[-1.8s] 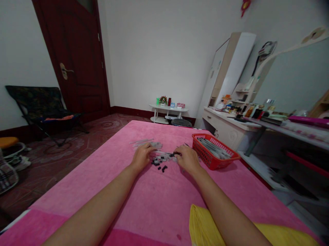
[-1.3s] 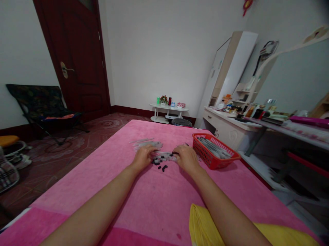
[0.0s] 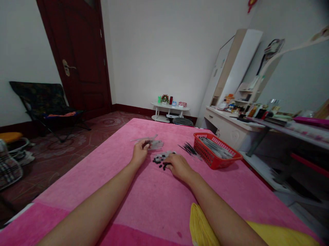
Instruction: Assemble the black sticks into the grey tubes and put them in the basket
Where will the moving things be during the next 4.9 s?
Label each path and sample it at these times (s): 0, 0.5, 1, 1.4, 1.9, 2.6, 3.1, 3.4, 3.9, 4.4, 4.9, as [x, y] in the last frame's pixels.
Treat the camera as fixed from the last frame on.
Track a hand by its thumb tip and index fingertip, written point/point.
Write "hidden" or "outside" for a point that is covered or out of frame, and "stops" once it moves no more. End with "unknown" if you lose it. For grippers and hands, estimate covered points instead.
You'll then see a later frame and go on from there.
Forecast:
translucent grey pen tube: [150, 141] [161, 151] stops
small black end plug: [164, 166] [174, 150] [173, 151] [172, 151] [172, 151] [172, 152] hidden hidden hidden hidden hidden
left hand: [149, 145]/[152, 141] [154, 152]/[161, 149] [156, 152]/[161, 150] [156, 153]/[162, 151] stops
right hand: [167, 167]/[164, 165] [175, 151]/[173, 151] [174, 153]/[172, 151] [174, 153]/[172, 151] [174, 153]/[171, 152] [174, 153]/[172, 152] [174, 152]/[173, 156] stops

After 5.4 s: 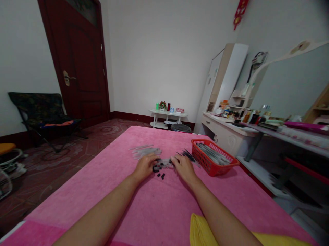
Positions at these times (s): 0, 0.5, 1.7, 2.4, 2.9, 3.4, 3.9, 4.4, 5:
translucent grey pen tube: [162, 159] [162, 159] [144, 148] [144, 148] [146, 149] [146, 150] [147, 152] [151, 155] [157, 157]
small black end plug: hidden hidden [138, 141] [138, 142] [140, 143] [139, 145] [138, 148] [141, 148] hidden
left hand: [155, 162]/[162, 160] [155, 162]/[162, 160] [151, 151]/[146, 150] [152, 151]/[147, 152] [153, 152]/[148, 151] [153, 151]/[149, 151] [154, 151]/[151, 152] [158, 153]/[152, 152] [160, 156]/[154, 154]
right hand: [172, 158]/[173, 165] [172, 159]/[173, 165] [175, 167]/[175, 163] [167, 172]/[166, 169] [168, 166]/[165, 162] [169, 160]/[168, 157] [167, 159]/[170, 159] [166, 161]/[167, 161] [167, 162]/[168, 164]

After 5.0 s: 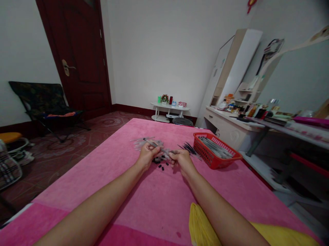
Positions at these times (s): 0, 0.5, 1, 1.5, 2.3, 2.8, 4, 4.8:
translucent grey pen tube: [158, 148] [164, 145] [218, 141] hidden hidden hidden hidden hidden
translucent grey pen tube: hidden hidden hidden hidden [154, 150] [155, 151] [149, 143] [162, 152]
black ink refill stick: hidden hidden hidden [185, 149] [175, 150] [174, 151] hidden hidden
left hand: [162, 147]/[156, 145] [161, 147]/[161, 146] [151, 151]/[153, 149] [152, 153]/[154, 151] [152, 150]/[155, 149] [150, 150]/[154, 148] [148, 145]/[150, 142] [157, 153]/[161, 152]
right hand: [169, 154]/[170, 156] [174, 149]/[175, 154] [221, 143]/[225, 145] [192, 151]/[189, 147] [186, 154]/[184, 152] [183, 154]/[181, 154] [174, 157]/[173, 157] [173, 156]/[173, 155]

